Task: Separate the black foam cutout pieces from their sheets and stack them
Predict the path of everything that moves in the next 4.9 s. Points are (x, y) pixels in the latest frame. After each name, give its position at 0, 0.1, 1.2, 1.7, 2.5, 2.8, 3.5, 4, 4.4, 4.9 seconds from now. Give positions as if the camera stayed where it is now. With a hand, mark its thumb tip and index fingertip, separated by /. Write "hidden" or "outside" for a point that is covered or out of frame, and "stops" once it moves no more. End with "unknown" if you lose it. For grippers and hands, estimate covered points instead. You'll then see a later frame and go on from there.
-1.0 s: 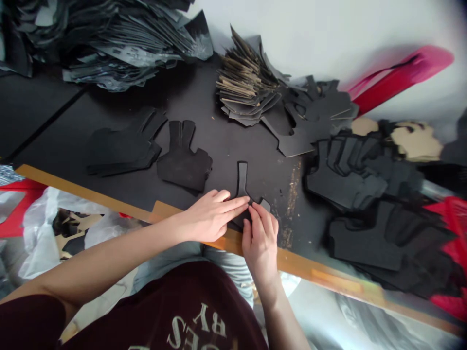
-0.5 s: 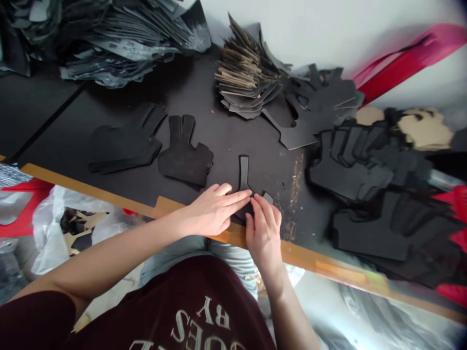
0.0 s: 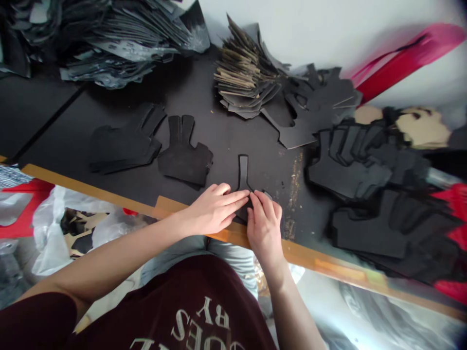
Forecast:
left hand: (236, 212)/(248, 198) (235, 212)/(248, 198) (234, 213)/(244, 206) (234, 213)/(246, 205) (234, 212)/(244, 209) (234, 213)/(244, 210) (239, 190)/(238, 183) (247, 199)/(243, 187) (243, 199)/(243, 188) (246, 202)/(244, 187)
right hand: (253, 208)/(250, 194) (253, 209)/(250, 194) (253, 212)/(247, 196) (252, 213)/(246, 195) (242, 163)/(243, 154) (241, 161)/(244, 154) (256, 194)/(264, 179) (250, 204)/(258, 190) (253, 204)/(261, 189) (254, 205)/(260, 192)

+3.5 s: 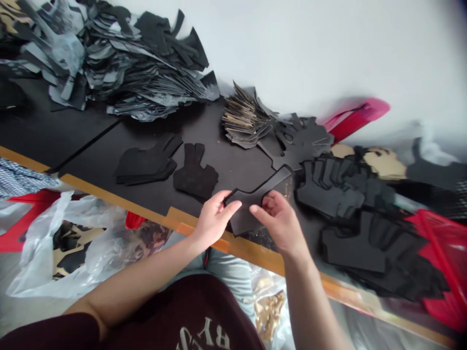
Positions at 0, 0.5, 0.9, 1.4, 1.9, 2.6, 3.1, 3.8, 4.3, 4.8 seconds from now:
black foam cutout with long tab: (248, 204) (248, 211) (249, 212) (251, 214) (249, 214) (250, 217) (250, 217) (251, 217) (251, 219) (246, 219)
left hand: (241, 201)/(239, 197) (247, 208)/(244, 200) (244, 208)/(244, 200) (246, 211)/(245, 199) (246, 212)/(243, 200) (247, 215)/(245, 203) (237, 218)/(246, 202) (252, 216)/(244, 202) (239, 219)/(243, 198) (246, 218)/(240, 205)
right hand: (254, 204)/(260, 194) (249, 212)/(256, 203) (252, 213)/(258, 202) (252, 213)/(258, 205) (250, 212)/(251, 210) (253, 220)/(253, 215) (250, 215)/(253, 215) (256, 221)/(260, 227) (253, 218)/(262, 219) (251, 219)/(255, 227)

